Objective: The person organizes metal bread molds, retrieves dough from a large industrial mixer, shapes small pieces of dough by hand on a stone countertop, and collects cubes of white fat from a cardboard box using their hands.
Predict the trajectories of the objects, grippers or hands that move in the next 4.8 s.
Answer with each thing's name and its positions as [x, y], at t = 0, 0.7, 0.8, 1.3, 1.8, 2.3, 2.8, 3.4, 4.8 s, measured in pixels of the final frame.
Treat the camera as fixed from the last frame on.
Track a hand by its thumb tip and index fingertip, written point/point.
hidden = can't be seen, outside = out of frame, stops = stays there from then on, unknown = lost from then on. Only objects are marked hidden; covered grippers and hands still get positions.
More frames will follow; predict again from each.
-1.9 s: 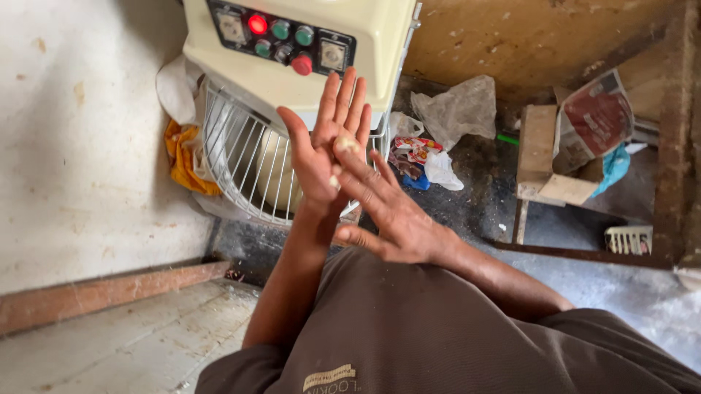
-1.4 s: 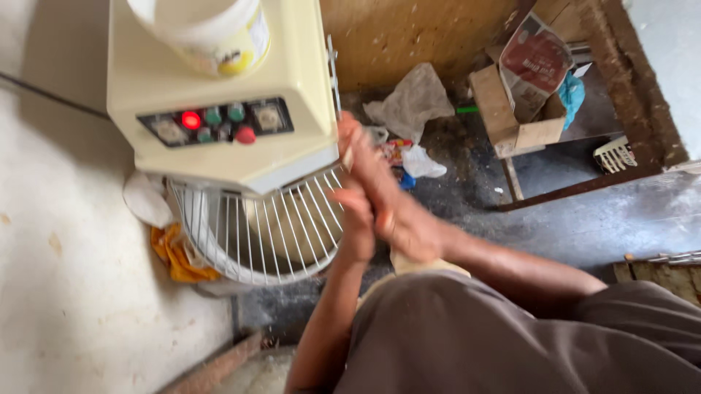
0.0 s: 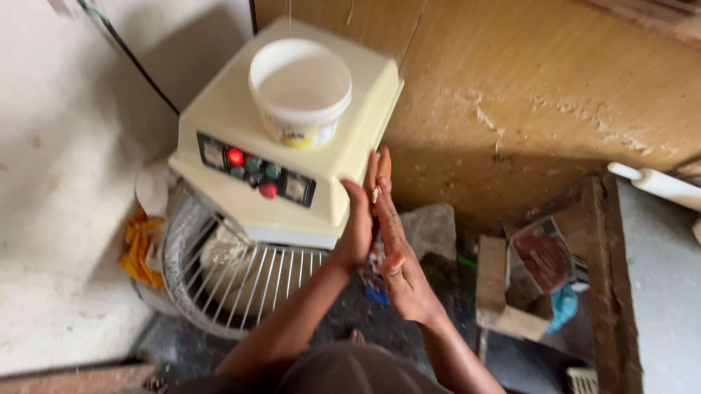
small piece of dough: [376, 194] [373, 219] [373, 222] [352, 288] [373, 253] [397, 214] [456, 284] outside outside
left hand: [346, 191]/[371, 153] [449, 281]/[452, 225] [352, 203]/[387, 175] [302, 219]/[320, 172] [447, 359]/[433, 265] [373, 260]/[373, 188] [435, 202]/[467, 189] outside outside
right hand: [401, 261]/[385, 188] [423, 288]/[412, 225] [378, 319]/[365, 242] [359, 298]/[355, 282] [424, 271]/[421, 234] [406, 274]/[374, 232] [425, 336]/[439, 271] outside outside

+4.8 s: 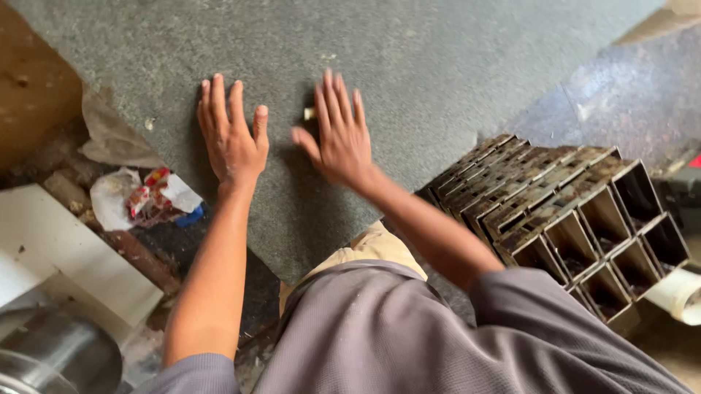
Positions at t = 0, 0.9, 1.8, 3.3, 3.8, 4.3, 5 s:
small piece of dough: [311, 113] hidden [328, 171] [314, 70] [304, 142] [325, 75] [276, 173]
left hand: [262, 105]/[234, 79] [244, 105]/[223, 83] [317, 157]/[293, 114] outside [314, 145]/[295, 102] [332, 35]/outside [221, 183]/[201, 163]
right hand: [293, 132]/[321, 82] [281, 122]/[288, 79] [365, 197]/[359, 176] [387, 155]/[400, 139] [386, 153]/[400, 136] [386, 152]/[402, 136] [321, 201]/[336, 166]

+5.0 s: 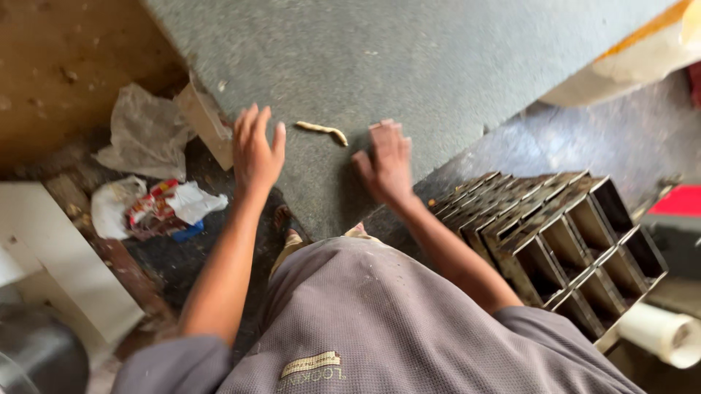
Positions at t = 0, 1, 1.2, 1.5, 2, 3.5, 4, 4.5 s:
small piece of dough: [324, 129] [310, 111] [307, 107] [303, 102] [307, 131] hidden [420, 126] hidden
left hand: [282, 127]/[267, 109] [257, 105]/[250, 91] [257, 105]/[249, 86] [254, 107]/[246, 89] [257, 111]/[249, 95] [262, 106]/[259, 95] stops

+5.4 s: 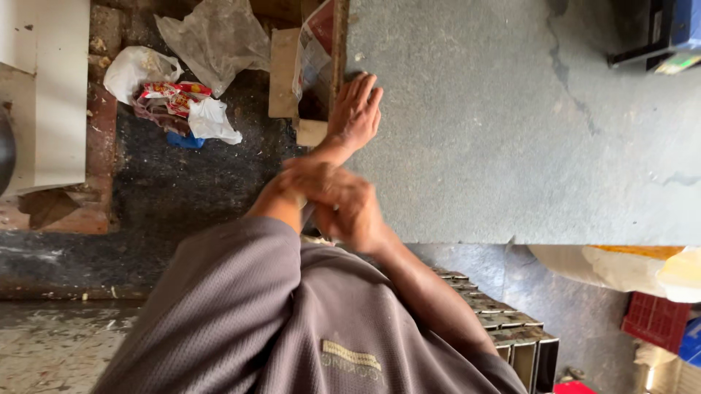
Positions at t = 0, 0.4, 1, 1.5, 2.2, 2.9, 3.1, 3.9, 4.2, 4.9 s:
small piece of dough: hidden hidden [340, 135] [405, 163] hidden hidden hidden hidden [614, 268] [645, 191]
left hand: [378, 102]/[377, 85] [378, 105]/[377, 87] [383, 106]/[379, 86] [382, 107]/[385, 94] [436, 152]/[442, 155] [513, 244]/[515, 262] [518, 212]/[513, 234] [572, 328]/[566, 325] [628, 264]/[610, 264] [655, 180]/[644, 191]
right hand: [317, 195]/[295, 188] [362, 142]/[355, 142] [348, 130]/[340, 125] [415, 180]/[406, 165] [416, 208]/[413, 184] [533, 246]/[552, 234] [477, 269]/[505, 254] [608, 369]/[586, 342] [653, 333]/[629, 314] outside

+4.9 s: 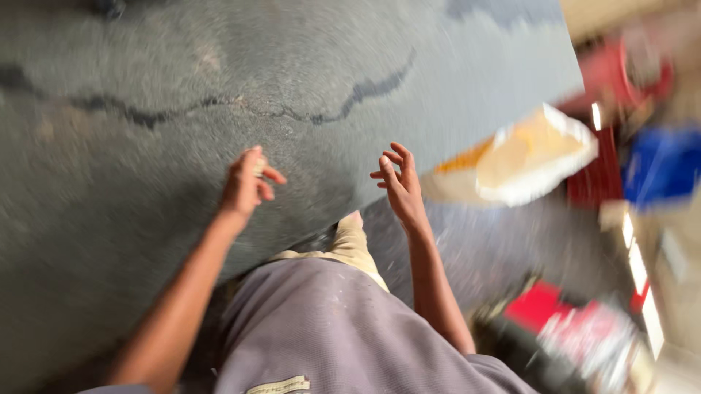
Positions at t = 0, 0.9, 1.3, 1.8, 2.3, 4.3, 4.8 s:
small piece of dough: [260, 166] [299, 275] [275, 316] [252, 355] hidden hidden hidden
left hand: [257, 147]/[266, 164] [283, 273]/[282, 269] [293, 295]/[270, 300] [220, 365]/[222, 358] outside [352, 219]/[344, 215] [346, 196]/[341, 190]
right hand: [385, 159]/[393, 144] [407, 140]/[396, 104] [397, 200]/[374, 167] [388, 205]/[373, 166] [381, 204]/[366, 165] unknown

